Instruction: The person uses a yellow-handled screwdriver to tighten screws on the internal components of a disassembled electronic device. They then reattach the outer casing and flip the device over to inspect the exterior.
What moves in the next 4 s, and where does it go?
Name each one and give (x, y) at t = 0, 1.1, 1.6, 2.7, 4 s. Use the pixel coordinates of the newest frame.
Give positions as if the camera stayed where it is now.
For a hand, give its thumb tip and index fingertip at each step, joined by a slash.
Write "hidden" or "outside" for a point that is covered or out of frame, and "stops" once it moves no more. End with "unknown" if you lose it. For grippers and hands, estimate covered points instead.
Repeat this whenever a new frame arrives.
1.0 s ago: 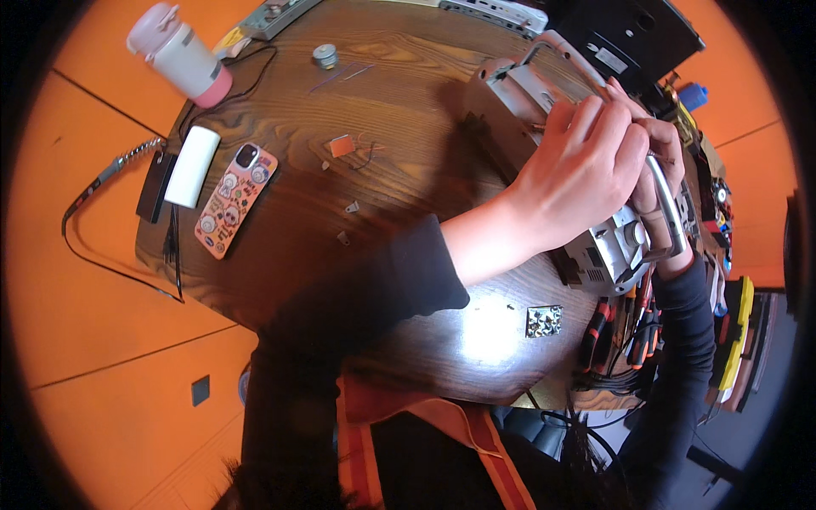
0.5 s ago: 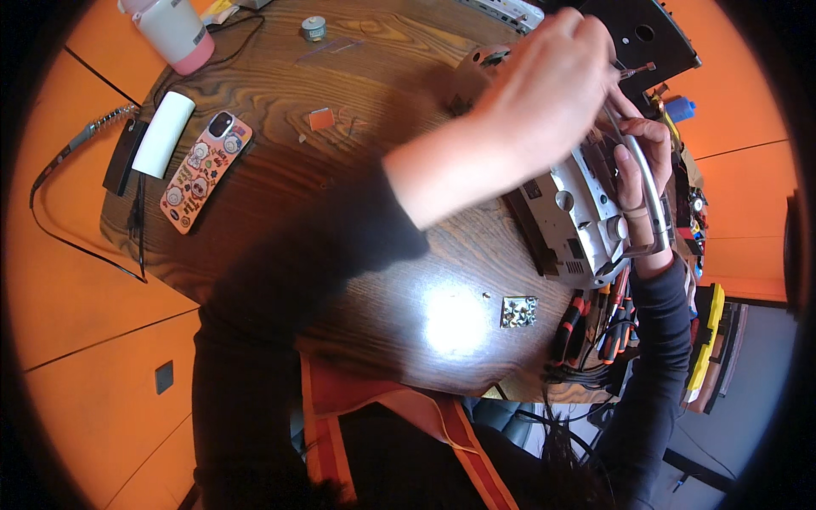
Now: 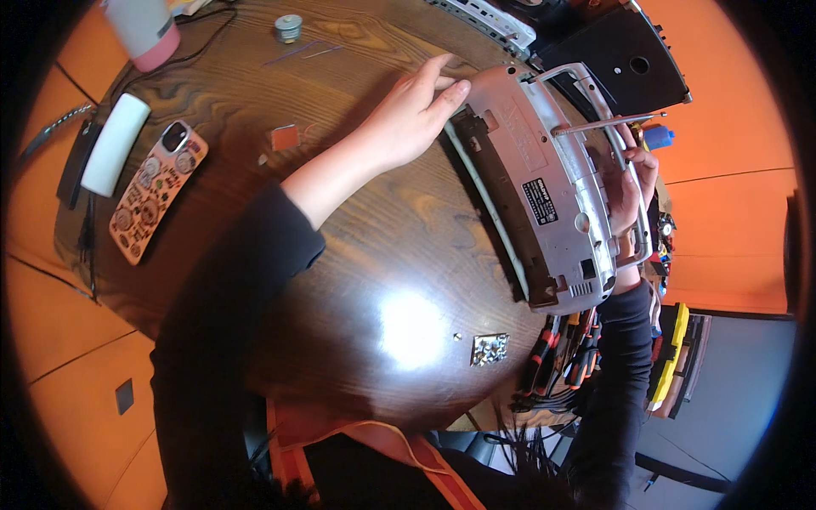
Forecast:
silver portable radio cassette player: (542, 185) (528, 182) (509, 184) (503, 192) (503, 183)
left hand: (465, 83)/(448, 55) (448, 72)/(440, 65) (468, 70)/(460, 75) (445, 73)/(437, 72) (484, 115)/(462, 86)
right hand: (628, 170)/(628, 152) (617, 166)/(615, 149) (609, 159)/(603, 135) (568, 152)/(570, 118) (578, 296)/(609, 268)

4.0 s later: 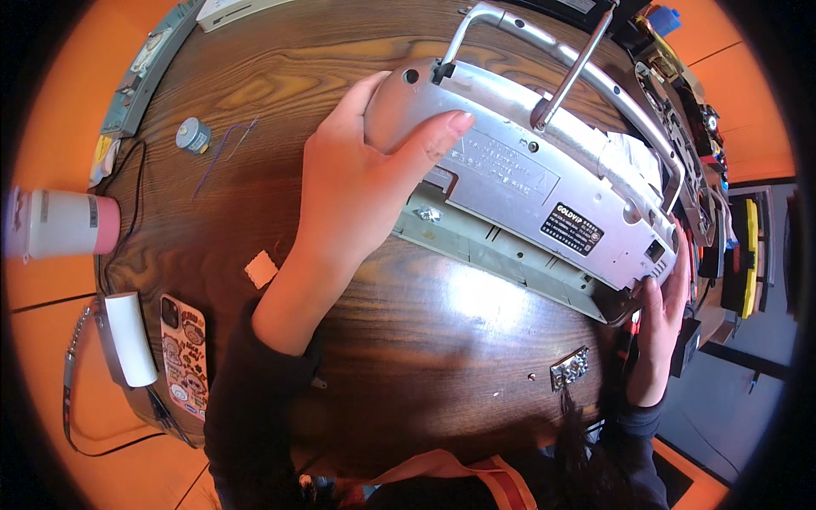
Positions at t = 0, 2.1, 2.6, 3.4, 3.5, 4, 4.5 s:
silver portable radio cassette player: (529, 185) (523, 184) (527, 188) (570, 223) (568, 221) (564, 238) (559, 227)
left hand: (466, 125)/(420, 86) (353, 74)/(409, 78) (324, 75)/(396, 84) (516, 137)/(494, 40) (541, 114)/(506, 26) (541, 167)/(562, 124) (529, 259)/(570, 214)
right hand: (651, 277)/(677, 221) (642, 295)/(672, 211) (631, 294)/(665, 208) (600, 296)/(662, 201) (600, 294)/(660, 199) (591, 302)/(659, 203) (586, 296)/(657, 200)

